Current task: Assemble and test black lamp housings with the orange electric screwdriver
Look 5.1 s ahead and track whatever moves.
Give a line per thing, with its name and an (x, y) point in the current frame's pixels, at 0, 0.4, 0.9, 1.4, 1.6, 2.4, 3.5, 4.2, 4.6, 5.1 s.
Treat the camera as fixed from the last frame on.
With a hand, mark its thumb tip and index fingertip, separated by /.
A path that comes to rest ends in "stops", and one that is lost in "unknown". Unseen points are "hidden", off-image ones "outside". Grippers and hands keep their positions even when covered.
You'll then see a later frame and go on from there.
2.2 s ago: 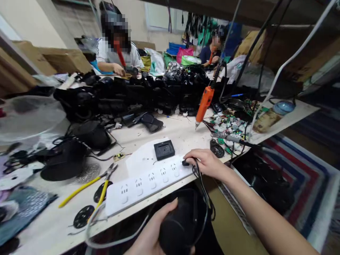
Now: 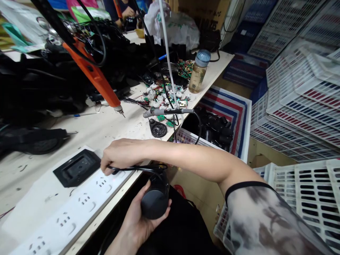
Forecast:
black lamp housing with power cord: (155, 198) (154, 199) (154, 200) (154, 200) (154, 201) hidden (3, 211) (11, 206) (12, 203) (6, 209)
orange electric screwdriver: (96, 76) (96, 76) (96, 76) (96, 76) (96, 76) (96, 76) (96, 81) hidden hidden outside
right hand: (107, 172)/(106, 177) (107, 172)/(108, 177) (109, 172)/(110, 177) (109, 171)/(109, 176) (109, 171)/(108, 176) (114, 168)/(102, 177) (77, 87)/(99, 75) unknown

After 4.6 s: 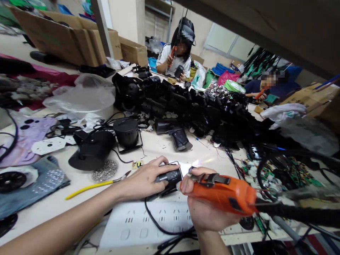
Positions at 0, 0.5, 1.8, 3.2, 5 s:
black lamp housing with power cord: (169, 178) (167, 180) (157, 177) (163, 179) outside
orange electric screwdriver: (220, 191) (211, 205) (186, 165) (234, 196) (278, 173)
left hand: (166, 182)/(180, 167) (167, 181)/(178, 166) (162, 184)/(163, 169) (166, 185)/(165, 169) outside
right hand: (251, 206)/(199, 174) (223, 219)/(183, 187) (224, 172)/(167, 157) (275, 216)/(182, 176) (240, 201)/(243, 190)

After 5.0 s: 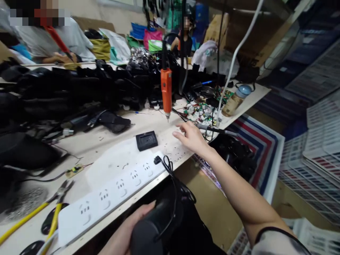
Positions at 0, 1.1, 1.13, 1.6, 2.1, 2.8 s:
black lamp housing with power cord: (157, 225) (174, 203) (174, 203) (177, 203) (180, 198) (180, 198)
left hand: (155, 200)/(170, 223) (173, 188)/(176, 195) (173, 188)/(175, 195) (176, 187)/(181, 196) (178, 184)/(182, 190) (177, 184)/(180, 190)
right hand: (173, 133)/(175, 126) (160, 158)/(151, 156) (160, 159)/(150, 156) (159, 161)/(149, 159) (160, 158)/(151, 159) (153, 160)/(155, 162)

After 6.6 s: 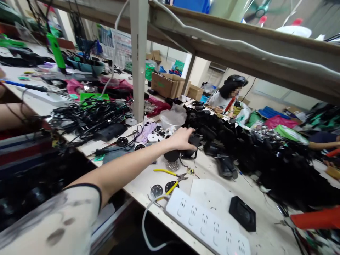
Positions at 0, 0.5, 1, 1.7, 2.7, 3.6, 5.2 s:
black lamp housing with power cord: (190, 144) (199, 112) (228, 110) (227, 200) (214, 177) (222, 195) (222, 198)
orange electric screwdriver: (316, 219) (316, 219) (316, 219) (316, 219) (316, 219) (289, 203) (279, 211)
left hand: (194, 148)/(193, 135) (202, 106)/(197, 107) (225, 94)/(222, 98) (227, 216)/(222, 181) (213, 190)/(204, 167) (221, 212)/(223, 182) (224, 206)/(220, 194)

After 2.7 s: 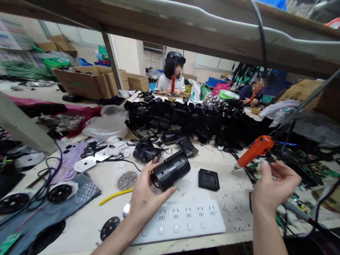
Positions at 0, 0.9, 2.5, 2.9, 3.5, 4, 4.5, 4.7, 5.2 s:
black lamp housing with power cord: (171, 171) (184, 182) (187, 185) (188, 186) (190, 187) (190, 188) (180, 190) (178, 191) (178, 191)
orange electric screwdriver: (255, 152) (229, 160) (216, 170) (212, 168) (211, 148) (204, 144) (201, 143) (182, 142) (178, 143)
left hand: (173, 185)/(159, 165) (188, 199)/(184, 167) (191, 190)/(185, 179) (189, 188)/(184, 179) (193, 196)/(185, 180) (194, 199)/(188, 179) (175, 203)/(174, 170) (174, 203)/(172, 173) (175, 201)/(174, 178)
right hand: (262, 161)/(278, 164) (244, 160)/(220, 147) (231, 181)/(206, 168) (230, 199)/(198, 172) (226, 153)/(206, 146) (222, 149)/(201, 144) (222, 149)/(195, 145) (199, 146)/(180, 145) (200, 150)/(180, 147)

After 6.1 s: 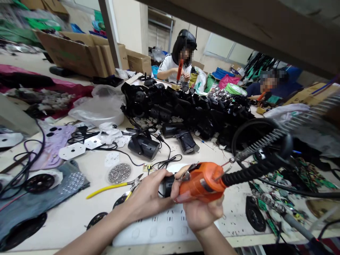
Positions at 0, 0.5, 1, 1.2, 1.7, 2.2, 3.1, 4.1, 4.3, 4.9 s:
black lamp housing with power cord: (170, 187) (181, 188) (181, 188) (181, 188) (181, 188) (181, 188) (183, 180) (179, 174) (187, 182) outside
orange electric screwdriver: (201, 183) (247, 156) (272, 162) stops
left hand: (174, 197)/(172, 181) (164, 168)/(164, 158) (162, 168)/(169, 160) (167, 165)/(165, 157) (168, 170)/(160, 161) (173, 162)/(172, 151) (179, 201)/(185, 167) (182, 184)/(177, 170) (191, 186)/(186, 174) (191, 253)/(184, 225)
right hand: (223, 188)/(184, 180) (261, 155)/(237, 154) (180, 161)/(173, 156) (175, 157)/(173, 156) (181, 154)/(173, 153) (175, 163)/(175, 140) (205, 211)/(199, 212) (220, 207)/(210, 203) (224, 218)/(222, 224) (216, 219)/(217, 225)

